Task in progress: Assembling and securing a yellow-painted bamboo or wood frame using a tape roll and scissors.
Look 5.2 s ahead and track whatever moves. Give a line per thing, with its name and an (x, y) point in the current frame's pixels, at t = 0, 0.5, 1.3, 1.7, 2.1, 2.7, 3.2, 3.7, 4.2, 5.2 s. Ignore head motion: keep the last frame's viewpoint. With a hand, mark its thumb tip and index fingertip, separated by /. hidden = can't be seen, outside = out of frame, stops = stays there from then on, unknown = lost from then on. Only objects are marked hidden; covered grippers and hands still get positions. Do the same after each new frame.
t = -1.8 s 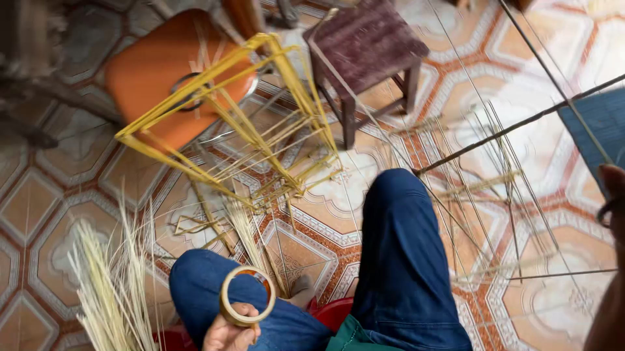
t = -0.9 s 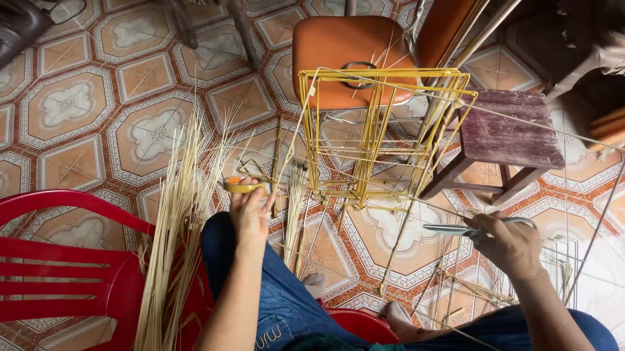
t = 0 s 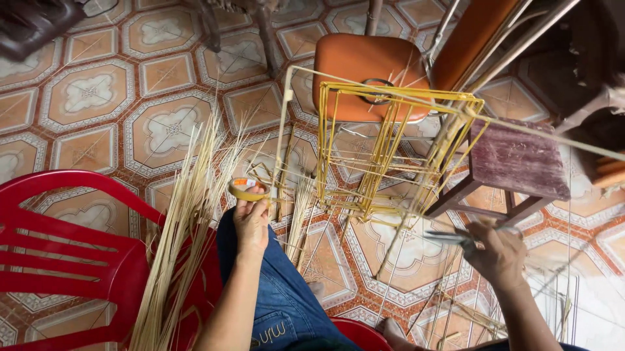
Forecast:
yellow tape roll: (250, 188) (262, 165) (245, 176) (292, 170) (337, 212) (331, 188) (331, 190) (461, 249) (586, 309) (555, 302)
metal scissors: (467, 239) (483, 233) (480, 239) (480, 227) (468, 241) (359, 188) (358, 185) (492, 250) (605, 298) (579, 283)
thin rectangular frame with crossbar: (422, 190) (436, 195) (429, 206) (433, 207) (427, 207) (429, 208) (428, 213) (414, 220) (415, 224) (412, 226)
left hand: (266, 200)/(257, 188) (278, 178)/(272, 166) (264, 198)/(260, 187) (299, 195)/(300, 182) (331, 238)/(342, 220) (298, 168)/(308, 164) (301, 168)/(301, 166) (303, 171)/(300, 164) (307, 171)/(302, 168) (420, 226)/(413, 227)
right hand: (462, 230)/(470, 225) (474, 234)/(488, 223) (469, 245)/(482, 231) (470, 236)/(478, 228) (448, 225)/(454, 213) (340, 203)/(341, 187) (341, 196)/(342, 184) (475, 250)/(472, 230) (567, 300)/(598, 304) (556, 291)/(564, 286)

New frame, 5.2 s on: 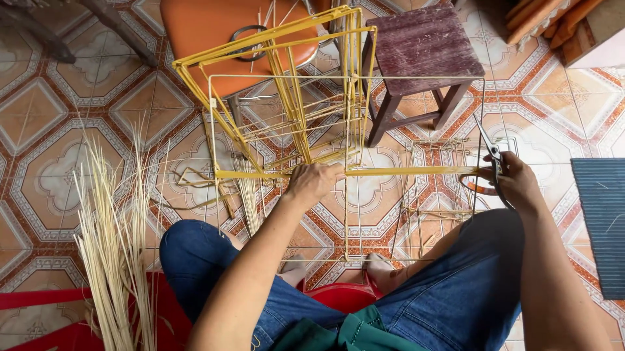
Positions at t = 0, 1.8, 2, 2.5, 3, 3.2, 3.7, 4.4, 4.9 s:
yellow tape roll: (482, 181) (395, 138) (329, 183) (372, 207) (393, 212) (401, 214) (369, 250) (453, 252) (496, 242)
metal scissors: (495, 156) (440, 180) (339, 225) (353, 223) (383, 201) (376, 199) (379, 226) (525, 247) (525, 225)
thin rectangular frame with crossbar: (347, 171) (375, 201) (349, 206) (356, 227) (373, 220) (366, 239) (326, 250) (336, 238) (334, 238)
left hand: (343, 172)/(339, 175) (374, 230)/(388, 221) (364, 231)/(359, 234) (369, 252)/(342, 254) (389, 236)/(377, 235) (358, 214)/(364, 211) (328, 245)/(338, 239) (329, 238)/(330, 239) (330, 240)/(329, 224)
right hand: (480, 172)/(485, 164) (410, 181)/(410, 139) (359, 207)/(336, 192) (382, 210)/(344, 195) (395, 211)/(377, 186) (383, 222)/(373, 196) (378, 256)/(375, 229) (487, 263)/(475, 236) (499, 244)/(503, 226)

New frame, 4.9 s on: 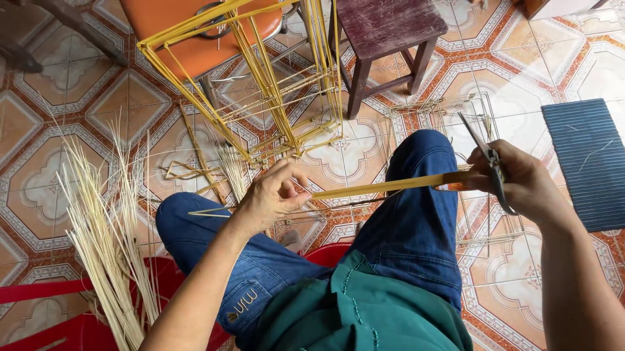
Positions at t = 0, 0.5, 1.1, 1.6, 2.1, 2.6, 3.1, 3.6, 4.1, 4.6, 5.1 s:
yellow tape roll: (467, 180) (445, 183) (415, 174) (278, 179) (191, 190) (207, 183) (441, 171) (519, 180) (513, 181) (490, 180) (483, 174)
metal scissors: (491, 160) (465, 159) (455, 161) (313, 142) (210, 162) (227, 152) (488, 149) (534, 144) (510, 147) (469, 167) (467, 159)
thin rectangular frame with crossbar: (317, 203) (327, 200) (356, 179) (302, 219) (345, 203) (336, 193) (303, 194) (333, 186) (326, 190) (320, 197) (317, 192)
left hand: (309, 199)/(306, 184) (394, 185)/(378, 185) (381, 170)/(373, 175) (202, 185)/(215, 197) (150, 204)/(173, 215) (153, 209)/(173, 198) (137, 228)/(153, 219) (140, 213)/(153, 214) (139, 213)/(151, 211) (146, 217)/(160, 217) (278, 203)/(281, 191)
right hand: (469, 182)/(472, 164) (449, 174)/(451, 162) (440, 177)/(436, 165) (321, 191)/(289, 149) (210, 197)/(199, 179) (224, 193)/(215, 179) (471, 176)/(456, 145) (511, 168)/(523, 155) (494, 170)/(514, 158) (480, 180)/(476, 159) (469, 174)/(466, 149)

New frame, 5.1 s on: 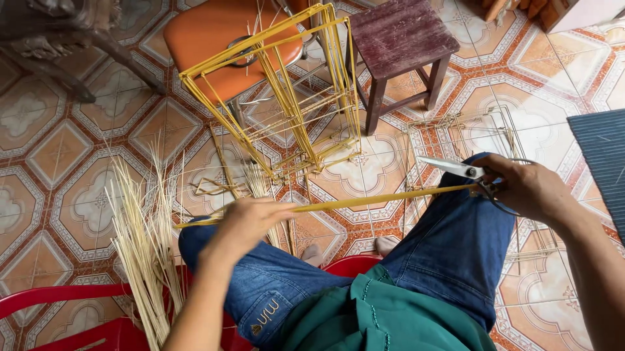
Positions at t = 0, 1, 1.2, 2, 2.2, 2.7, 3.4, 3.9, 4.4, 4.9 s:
yellow tape roll: (491, 188) hidden hidden (350, 220) (334, 217) (350, 221) (524, 184) (512, 184) (501, 189) (495, 194)
metal scissors: (474, 174) (413, 175) (384, 153) (379, 173) (352, 165) (388, 184) (553, 148) (530, 146) (523, 158) (534, 171)
thin rectangular frame with crossbar: (327, 207) (326, 206) (308, 203) (392, 209) (378, 211) (371, 216) (373, 207) (371, 202) (368, 206) (362, 215)
left hand: (289, 216)/(293, 205) (406, 191)/(406, 181) (385, 175)/(378, 172) (280, 217)/(294, 217) (261, 222)/(281, 223) (271, 232)/(279, 225) (261, 225)/(265, 233) (309, 221)/(312, 203) (450, 191)/(440, 196) (481, 186)/(465, 191)
right hand: (477, 189)/(472, 164) (427, 183)/(414, 164) (401, 162)/(391, 150) (372, 214)/(346, 182) (348, 203)/(333, 181) (388, 224)/(371, 201) (529, 173)/(534, 159) (509, 172)/(514, 159) (504, 175)/(502, 167) (516, 189)/(503, 175)

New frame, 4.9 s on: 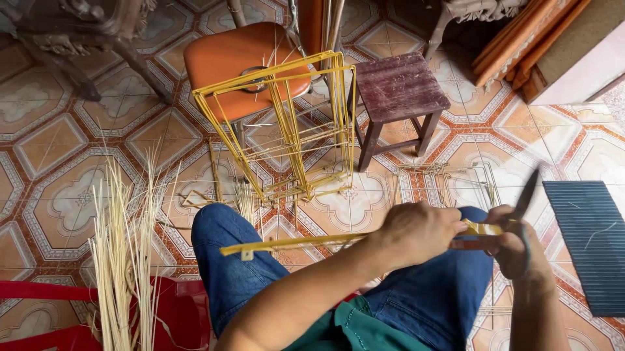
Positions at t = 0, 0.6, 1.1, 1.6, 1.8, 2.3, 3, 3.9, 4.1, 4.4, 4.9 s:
yellow tape roll: (478, 236) (270, 184) (254, 201) (230, 210) (228, 211) (523, 221) (510, 244) (504, 240) (505, 242) (507, 241) (501, 241)
metal scissors: (516, 219) (301, 131) (280, 158) (265, 162) (263, 176) (571, 208) (500, 204) (484, 200) stops
thin rectangular frame with crossbar: (352, 240) (314, 223) (313, 222) (319, 219) (314, 220) (313, 219) (321, 223) (320, 228) (325, 223) (328, 227) (321, 228)
left hand: (466, 226)/(451, 230) (215, 179)/(228, 184) (204, 194)/(210, 201) (180, 203)/(188, 212) (173, 203)/(184, 210) (156, 208)/(158, 214) (158, 208)/(165, 219) (278, 228)/(283, 218) (320, 219)/(336, 202) (336, 224)/(342, 217) (422, 224)/(428, 220)
right hand: (498, 234)/(487, 219) (280, 155)/(280, 154) (257, 176)/(259, 164) (240, 187)/(242, 178) (245, 205)/(244, 190) (535, 219)/(538, 205) (482, 224)/(508, 222) (478, 219)/(483, 213) (480, 218)/(483, 212) (479, 219)/(483, 213) (474, 220)/(475, 210)

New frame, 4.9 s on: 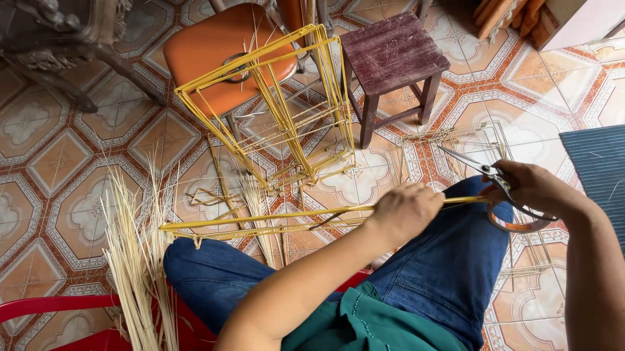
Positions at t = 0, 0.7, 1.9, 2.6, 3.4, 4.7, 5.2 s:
yellow tape roll: (518, 214) (512, 209) (287, 232) (382, 217) (486, 202) (488, 193) (488, 180)
metal scissors: (492, 174) (537, 169) (313, 192) (400, 181) (495, 170) (522, 181) (485, 251)
thin rectangular frame with crossbar: (327, 218) (317, 211) (349, 224) (342, 222) (343, 213) (331, 217) (335, 217)
left hand: (432, 205)/(437, 200) (486, 194)/(476, 191) (253, 230)/(262, 228) (241, 233)/(247, 234) (298, 229)/(304, 214) (456, 205)/(470, 195) (458, 193)/(475, 182)
right hand: (487, 194)/(488, 183) (517, 195)/(505, 179) (302, 221)/(294, 205) unknown

